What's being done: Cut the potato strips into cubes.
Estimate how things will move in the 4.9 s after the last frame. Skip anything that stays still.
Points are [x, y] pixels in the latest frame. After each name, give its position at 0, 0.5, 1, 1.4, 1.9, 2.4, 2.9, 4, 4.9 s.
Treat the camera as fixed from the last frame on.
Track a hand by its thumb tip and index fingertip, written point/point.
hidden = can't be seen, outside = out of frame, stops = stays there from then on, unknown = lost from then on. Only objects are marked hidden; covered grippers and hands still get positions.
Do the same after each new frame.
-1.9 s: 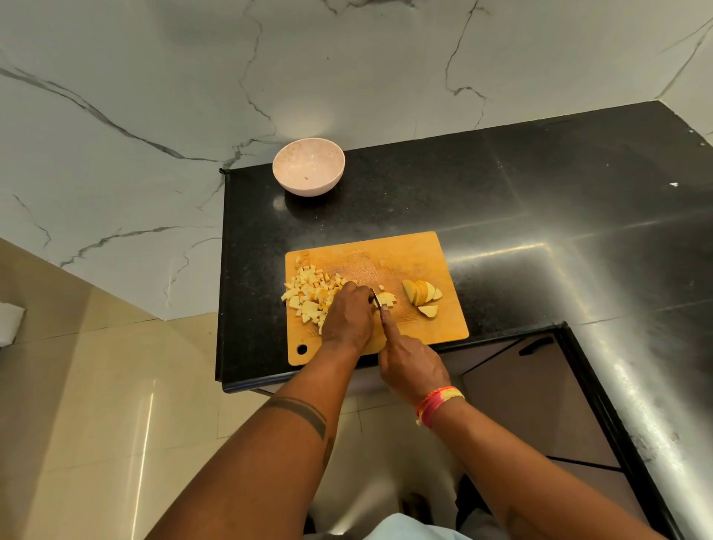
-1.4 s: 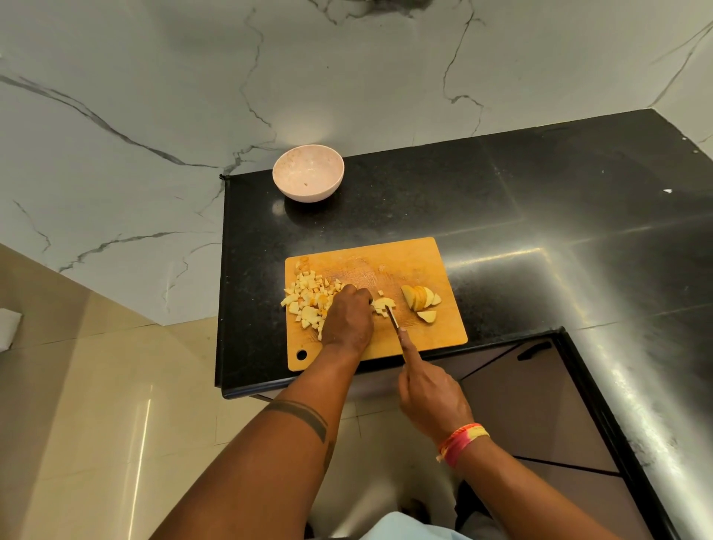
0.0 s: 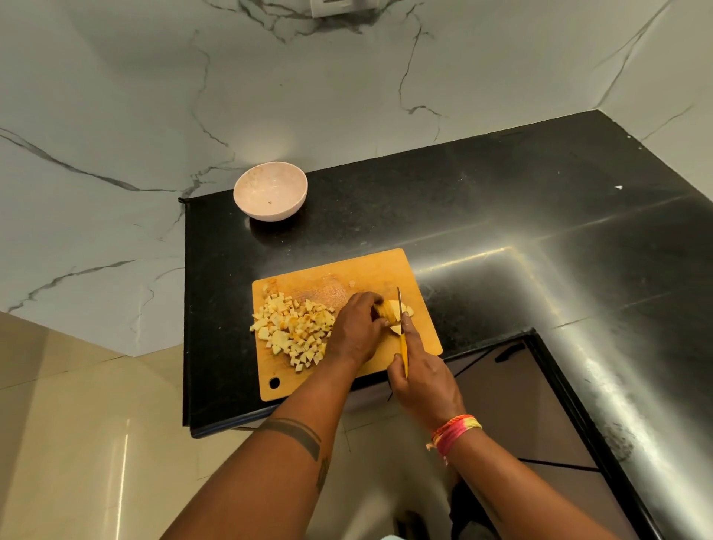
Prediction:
yellow-handled knife: [402, 328] [393, 342] [382, 349] [376, 350] [366, 343] [375, 367] [359, 340] [389, 356] [379, 358]
potato slice: [383, 312] [377, 314] [366, 327] [358, 330] [356, 330] [358, 328] [356, 326] [363, 326] [364, 326]
left hand: [386, 321]/[382, 300] [376, 318]/[377, 301] [363, 329]/[364, 308] [356, 337]/[353, 314] [351, 332]/[353, 323] [354, 333]/[353, 326] [348, 331]/[351, 332] [352, 328]/[359, 308] [360, 325]/[358, 317]
right hand: [398, 358]/[410, 312] [391, 371]/[398, 323] [381, 379]/[386, 332] [377, 378]/[378, 332] [367, 371]/[365, 328] [384, 408]/[381, 358] [364, 374]/[360, 330] [390, 384]/[391, 336] [384, 395]/[383, 346]

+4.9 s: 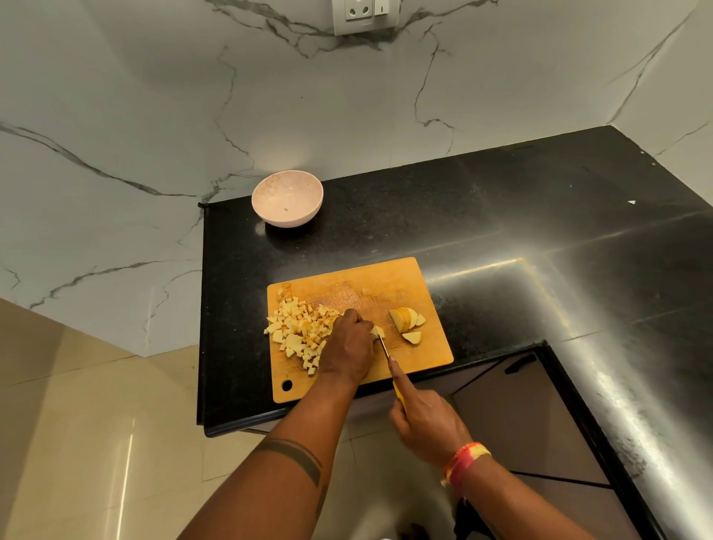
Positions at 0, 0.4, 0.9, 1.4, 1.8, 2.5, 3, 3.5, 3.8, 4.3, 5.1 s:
yellow-handled knife: [391, 364] [377, 344] [386, 368] [380, 365] [392, 358] [385, 342] [430, 343] [414, 357] [397, 363] [388, 351] [391, 360]
potato slice: hidden hidden hidden hidden [397, 320] [397, 320] [402, 318] [390, 323] [380, 332] stops
left hand: [372, 331]/[370, 323] [363, 331]/[365, 326] [358, 331]/[362, 323] [355, 332]/[358, 327] [345, 316]/[349, 310] [358, 312]/[361, 304] [403, 328]/[400, 307] [387, 330]/[388, 307] [380, 340]/[379, 320] [374, 340]/[373, 323] [372, 339]/[372, 332]
right hand: [395, 401]/[395, 353] [380, 378]/[378, 334] [392, 404]/[390, 353] [386, 400]/[382, 352] [393, 394]/[400, 345] [386, 374]/[393, 324] [427, 372]/[435, 324] [413, 387]/[419, 338] [397, 390]/[398, 345] [386, 377]/[387, 335] [392, 389]/[390, 343]

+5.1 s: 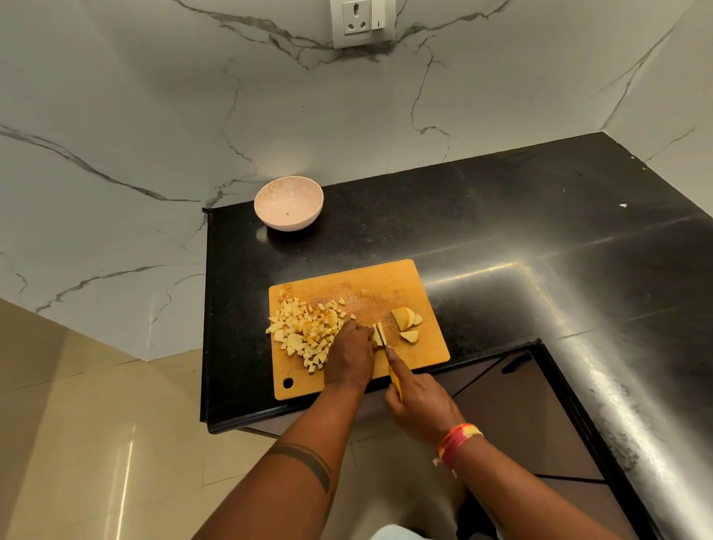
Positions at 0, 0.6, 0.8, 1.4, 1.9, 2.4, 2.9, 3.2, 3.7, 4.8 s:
yellow-handled knife: [389, 357] [396, 383] [394, 368] [393, 379] [401, 349] [397, 354] [385, 337] [397, 365] [380, 338] [388, 368]
left hand: [370, 337]/[371, 331] [368, 339]/[371, 333] [366, 338]/[366, 329] [366, 337]/[368, 334] [383, 337]/[372, 321] [371, 333]/[370, 314] [373, 329]/[372, 318] [375, 330]/[372, 315] [369, 330]/[369, 320] [366, 331]/[364, 319]
right hand: [389, 385]/[388, 340] [403, 415]/[400, 363] [395, 395]/[393, 347] [399, 411]/[394, 362] [403, 378]/[400, 334] [398, 383]/[399, 337] [387, 367]/[386, 328] [403, 402]/[402, 352] [383, 370]/[381, 328] [394, 404]/[391, 355]

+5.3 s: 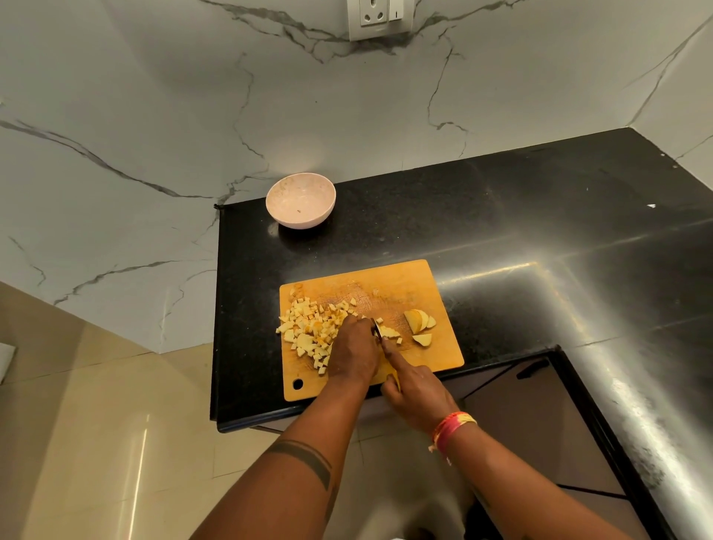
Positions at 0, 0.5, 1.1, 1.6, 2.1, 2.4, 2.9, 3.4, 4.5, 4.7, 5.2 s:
yellow-handled knife: [384, 345] [407, 364] [363, 331] [433, 337] [425, 350] [418, 352] [406, 361] [403, 354] [400, 357] [410, 382] [420, 358]
potato slice: [387, 332] [385, 333] [356, 331] hidden hidden hidden hidden hidden hidden hidden hidden
potato slice: hidden [413, 321] [413, 321] [416, 318] [407, 329] [403, 330] [391, 338] stops
left hand: [374, 333]/[373, 327] [364, 326]/[370, 319] [345, 317]/[349, 309] [421, 327]/[417, 307] [398, 331]/[400, 316] [397, 336]/[398, 321] [387, 342]/[386, 322] [384, 341]/[385, 321] [381, 338]/[382, 329] [382, 342]/[382, 330] [403, 340]/[384, 324]
right hand: [387, 378]/[384, 335] [410, 402]/[414, 350] [365, 372]/[373, 325] [430, 366]/[440, 320] [423, 377]/[427, 332] [418, 382]/[423, 336] [405, 387]/[406, 341] [407, 389]/[405, 343] [407, 396]/[402, 348] [417, 417]/[411, 365] [424, 390]/[421, 341]

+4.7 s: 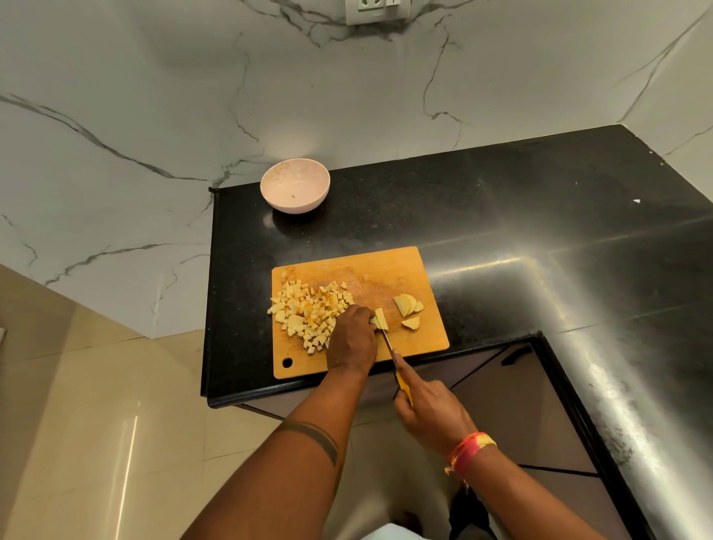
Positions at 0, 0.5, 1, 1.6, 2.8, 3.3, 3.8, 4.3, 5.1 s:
yellow-handled knife: [396, 361] [406, 338] [395, 346] [390, 336] [378, 331] [389, 353] [373, 330] [387, 355] [356, 321]
potato slice: [379, 320] [380, 317] [379, 318] [379, 318] [373, 316] [373, 316] [374, 315] [374, 315] [347, 311]
left hand: [370, 323]/[371, 312] [390, 322]/[373, 306] [372, 319]/[374, 302] [374, 318]/[375, 305] [367, 316]/[366, 305] [368, 319]/[366, 304] [362, 316]/[361, 313] [358, 314]/[360, 307] [340, 293]/[336, 288]
right hand: [401, 394]/[398, 345] [408, 368]/[408, 322] [395, 371]/[398, 328] [393, 375]/[393, 329] [383, 364]/[380, 319] [396, 389]/[393, 340] [377, 365]/[375, 320] [394, 391]/[392, 342] [357, 351]/[359, 307]

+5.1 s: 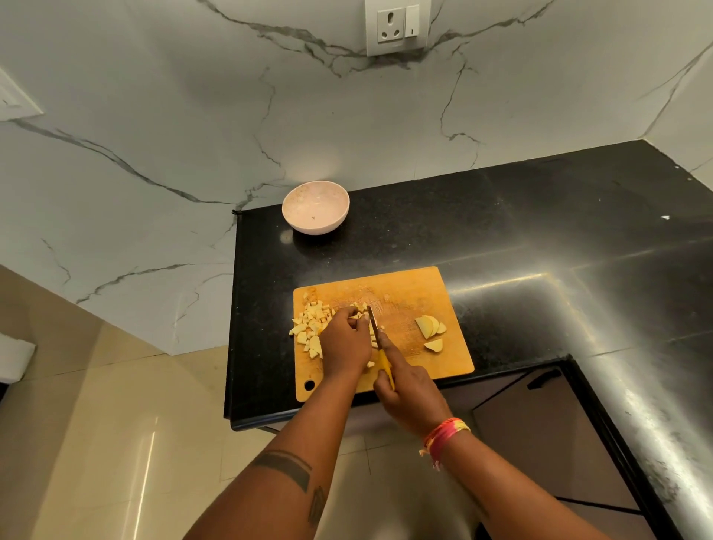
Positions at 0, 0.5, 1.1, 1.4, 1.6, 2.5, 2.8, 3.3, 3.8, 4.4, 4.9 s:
yellow-handled knife: [379, 344] [432, 334] [446, 335] [427, 361] [421, 363] [421, 377] [425, 376] [415, 373] [441, 363] [423, 371] [410, 355]
potato slice: [424, 326] [424, 326] [417, 321] [404, 342] stops
left hand: [362, 315]/[358, 309] [406, 318]/[407, 308] [417, 328]/[419, 314] [404, 349]/[403, 328] [399, 345]/[398, 328] [398, 345]/[396, 334] [394, 343]/[394, 339] [394, 341]/[394, 338] [413, 342]/[402, 325] [396, 342]/[398, 325] [396, 339]/[396, 332]
right hand: [380, 374]/[381, 330] [431, 357]/[432, 320] [444, 359]/[444, 322] [428, 386]/[429, 346] [422, 390]/[422, 346] [430, 419]/[427, 369] [430, 406]/[428, 356] [425, 405]/[417, 358] [446, 389]/[441, 344] [428, 403]/[426, 356] [416, 396]/[415, 348]

